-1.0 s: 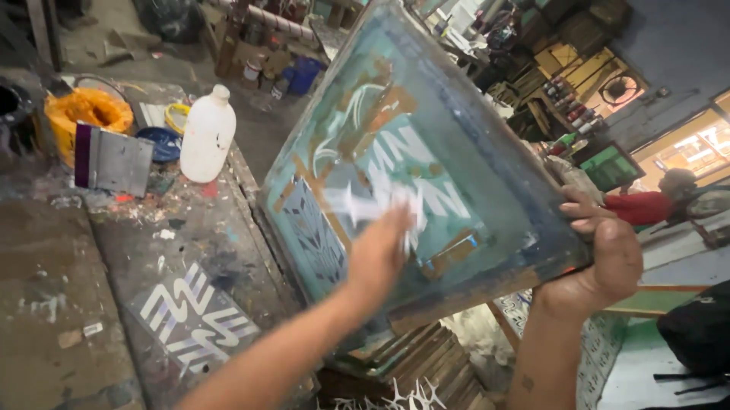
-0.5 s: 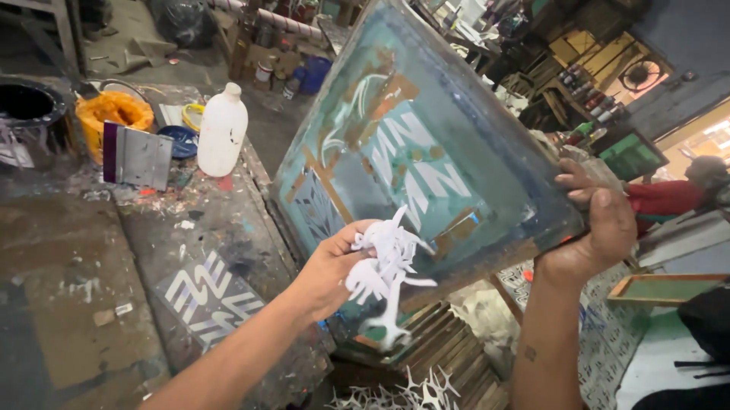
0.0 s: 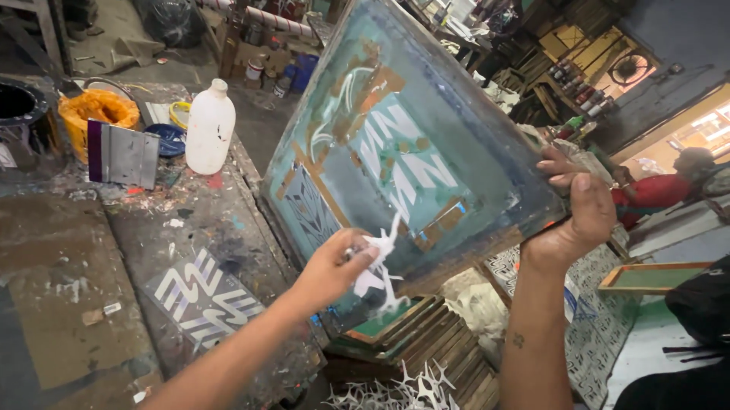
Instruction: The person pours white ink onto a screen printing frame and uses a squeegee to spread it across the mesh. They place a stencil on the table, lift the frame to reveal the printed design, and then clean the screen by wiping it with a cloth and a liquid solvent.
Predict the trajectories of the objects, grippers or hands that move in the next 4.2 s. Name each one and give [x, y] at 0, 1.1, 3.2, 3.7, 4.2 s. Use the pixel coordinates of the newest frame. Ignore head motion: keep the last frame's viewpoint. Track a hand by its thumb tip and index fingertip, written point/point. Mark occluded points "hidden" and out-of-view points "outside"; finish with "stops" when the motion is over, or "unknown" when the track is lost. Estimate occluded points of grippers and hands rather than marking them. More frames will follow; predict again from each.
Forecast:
white shredded cloth rag: [376, 260] [390, 92] [153, 170] [139, 41] [108, 76]
left hand: [369, 257]/[369, 245] [368, 137]/[385, 112] [138, 148]/[138, 156] [138, 21]/[98, 22] outside
right hand: [586, 181]/[562, 181] [583, 198]/[558, 204] unknown

